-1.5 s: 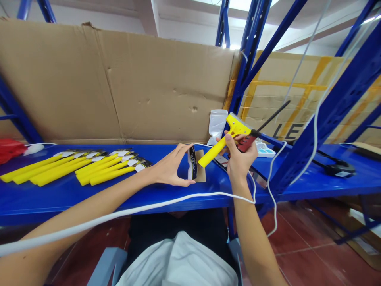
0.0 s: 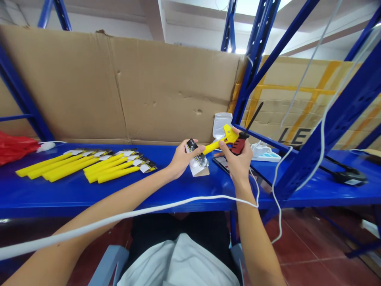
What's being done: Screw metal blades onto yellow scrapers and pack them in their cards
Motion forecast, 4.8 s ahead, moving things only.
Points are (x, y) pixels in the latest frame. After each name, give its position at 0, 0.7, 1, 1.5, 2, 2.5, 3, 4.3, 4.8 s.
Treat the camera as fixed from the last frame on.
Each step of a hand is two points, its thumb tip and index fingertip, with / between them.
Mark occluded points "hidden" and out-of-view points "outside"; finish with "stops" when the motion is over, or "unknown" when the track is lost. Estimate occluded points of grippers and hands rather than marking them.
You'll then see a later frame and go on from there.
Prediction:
yellow scraper: (218, 144) (226, 141) (230, 140) (230, 143) (224, 151) (221, 150) (223, 147) (205, 167) (207, 161)
black and white packaging card: (196, 156) (201, 147) (204, 148) (207, 156) (214, 175) (212, 174) (213, 167) (212, 149) (212, 165)
red and black screwdriver: (241, 141) (251, 142) (254, 143) (254, 142) (247, 141) (244, 141) (246, 141) (230, 145) (234, 144)
left hand: (207, 146)/(198, 142) (205, 145)/(200, 146) (205, 149)/(199, 145) (206, 158)/(206, 150) (207, 160)/(208, 151) (209, 157)/(206, 158) (209, 151)/(204, 159) (199, 143)/(190, 146) (199, 139)/(198, 148)
right hand: (219, 141)/(230, 128) (229, 138)/(244, 126) (236, 137)/(249, 125) (236, 137)/(244, 126) (228, 141)/(233, 128) (225, 139)/(232, 127) (227, 137)/(233, 131) (214, 150)/(215, 141) (218, 144)/(219, 138)

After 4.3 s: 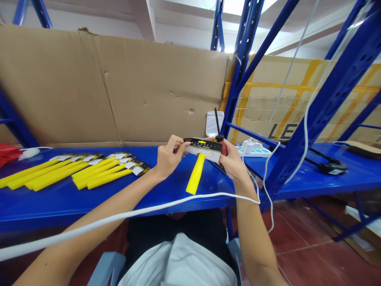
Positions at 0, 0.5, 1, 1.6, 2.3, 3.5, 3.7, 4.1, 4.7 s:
yellow scraper: (198, 167) (199, 160) (205, 147) (192, 156) (180, 155) (185, 159) (180, 158) (179, 168) (173, 160)
black and white packaging card: (204, 149) (204, 164) (205, 154) (199, 146) (183, 141) (194, 138) (191, 141) stops
red and black screwdriver: (221, 143) (225, 143) (237, 139) (223, 143) (230, 143) (226, 143) (226, 143) (209, 147) (216, 144)
left hand: (190, 142)/(182, 146) (190, 139)/(190, 148) (205, 159)/(203, 154) (204, 153)/(198, 150) (188, 145)/(180, 154) (197, 143)/(193, 150) (189, 139)/(185, 151) (192, 152)/(183, 159) (182, 146)/(183, 150)
right hand: (206, 149)/(207, 140) (209, 143)/(210, 137) (216, 138)/(225, 125) (207, 141)/(210, 139) (214, 139)/(214, 132) (213, 137)/(214, 139) (212, 138)/(212, 137) (196, 148)/(200, 143) (203, 143)/(209, 145)

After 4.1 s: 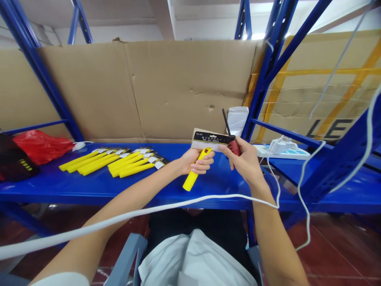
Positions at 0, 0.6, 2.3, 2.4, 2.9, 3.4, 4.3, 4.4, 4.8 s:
yellow scraper: (198, 165) (192, 156) (125, 160) stops
black and white packaging card: (211, 141) (210, 139) (140, 150) stops
red and black screwdriver: (233, 145) (242, 141) (211, 162) (212, 162) (218, 154) (226, 162) stops
yellow scraper: (139, 168) (139, 168) (139, 168) (139, 168) (139, 168) (139, 168) (144, 165) (144, 165) (160, 158)
black and white packaging card: (161, 163) (161, 163) (161, 163) (161, 163) (161, 163) (161, 163) (161, 158) (161, 158) (171, 150)
left hand: (213, 149)/(203, 155) (203, 143)/(204, 147) (143, 163)/(142, 149) (143, 164)/(143, 146) (147, 165)/(145, 147) (144, 164)/(138, 153) (146, 168)/(144, 163) (148, 167)/(145, 161) (160, 161)/(160, 153)
right hand: (218, 145)/(222, 141) (225, 141)/(232, 142) (211, 167)/(206, 153) (211, 165)/(207, 153) (222, 154)/(224, 147) (311, 130)/(313, 133) (280, 134)/(283, 134) (275, 135)/(279, 135) (241, 146)/(243, 145)

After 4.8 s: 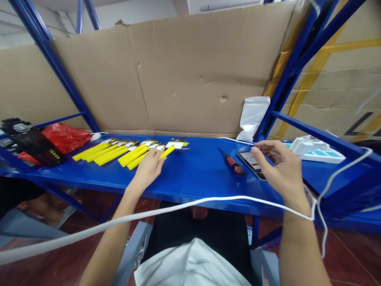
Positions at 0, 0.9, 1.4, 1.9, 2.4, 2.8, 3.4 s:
yellow scraper: (167, 153) (201, 161) (198, 170) (198, 174) (197, 170) (219, 153) (231, 150)
black and white packaging card: (177, 145) (215, 167) (209, 172) (210, 173) (210, 166) (201, 162) (185, 133)
left hand: (164, 157)/(165, 149) (192, 168)/(200, 156) (202, 195)/(201, 148) (206, 194)/(204, 150) (209, 188)/(198, 145) (204, 179)/(194, 141) (193, 141)/(182, 129)
right hand: (251, 149)/(254, 147) (223, 161)/(215, 153) (213, 160)/(212, 169) (211, 159)/(217, 173) (212, 156)/(219, 171) (245, 140)/(237, 153) (267, 137)/(255, 147)

